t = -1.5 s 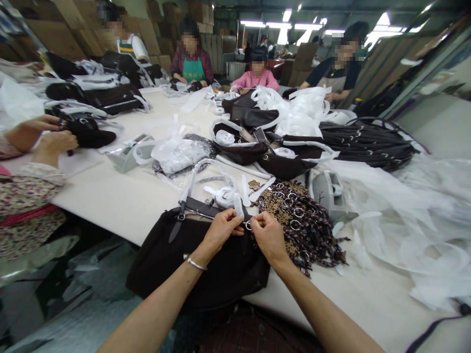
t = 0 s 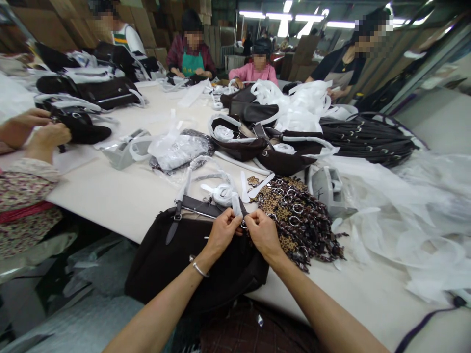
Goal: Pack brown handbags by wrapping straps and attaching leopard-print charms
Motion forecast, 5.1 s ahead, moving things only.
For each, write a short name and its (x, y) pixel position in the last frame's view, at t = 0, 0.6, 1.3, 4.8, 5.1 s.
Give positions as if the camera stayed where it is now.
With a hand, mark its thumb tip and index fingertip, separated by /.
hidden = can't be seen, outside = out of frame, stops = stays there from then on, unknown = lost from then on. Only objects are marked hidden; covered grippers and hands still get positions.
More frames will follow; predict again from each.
leopard-print charm with metal ring: (245, 226) (246, 226) (255, 241) (231, 238) (228, 238)
left hand: (244, 216)/(239, 220) (244, 216)/(239, 220) (242, 215)/(237, 216) (241, 241)/(230, 236) (234, 243)/(225, 234)
right hand: (249, 217)/(249, 222) (250, 216)/(250, 221) (253, 232)/(252, 226) (377, 270)/(378, 265) (384, 275)/(385, 279)

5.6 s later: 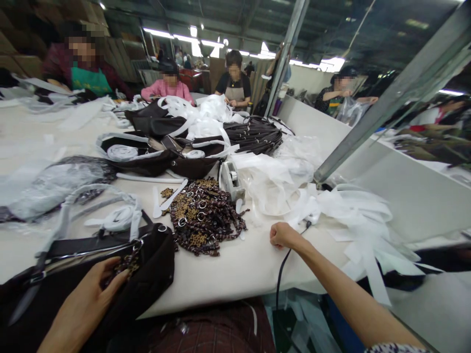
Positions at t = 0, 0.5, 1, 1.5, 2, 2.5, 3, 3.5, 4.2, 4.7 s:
leopard-print charm with metal ring: (114, 271) (103, 278) (103, 278) (118, 261) (124, 263) (123, 262) (122, 263) (124, 272) (121, 260) (122, 269)
right hand: (274, 244)/(272, 242) (187, 256)/(184, 258) (156, 254)/(153, 245) (128, 260)/(129, 268) (128, 257)/(131, 265) (129, 257)/(132, 263) (132, 255)/(133, 263) (133, 254)/(133, 259) (126, 254)/(120, 252) (129, 253)/(129, 258)

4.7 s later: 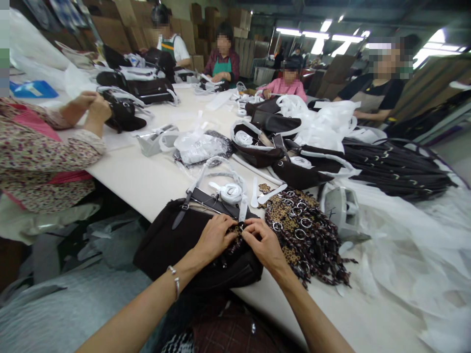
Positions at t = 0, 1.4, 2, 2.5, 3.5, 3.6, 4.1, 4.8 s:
leopard-print charm with metal ring: (235, 240) (233, 240) (237, 233) (237, 239) (241, 237) (242, 237) (242, 240) (247, 236)
left hand: (234, 231)/(238, 226) (239, 231)/(237, 236) (236, 217)/(236, 220) (235, 225)/(239, 222) (239, 225)/(243, 222) (239, 224)/(243, 221) (248, 221)/(249, 226) (255, 226)/(252, 232)
right hand: (246, 233)/(245, 237) (243, 234)/(242, 239) (248, 228)/(245, 228) (248, 226)/(245, 225) (246, 224)/(245, 226) (247, 223)/(246, 227) (256, 227)/(254, 230) (262, 221)/(259, 219)

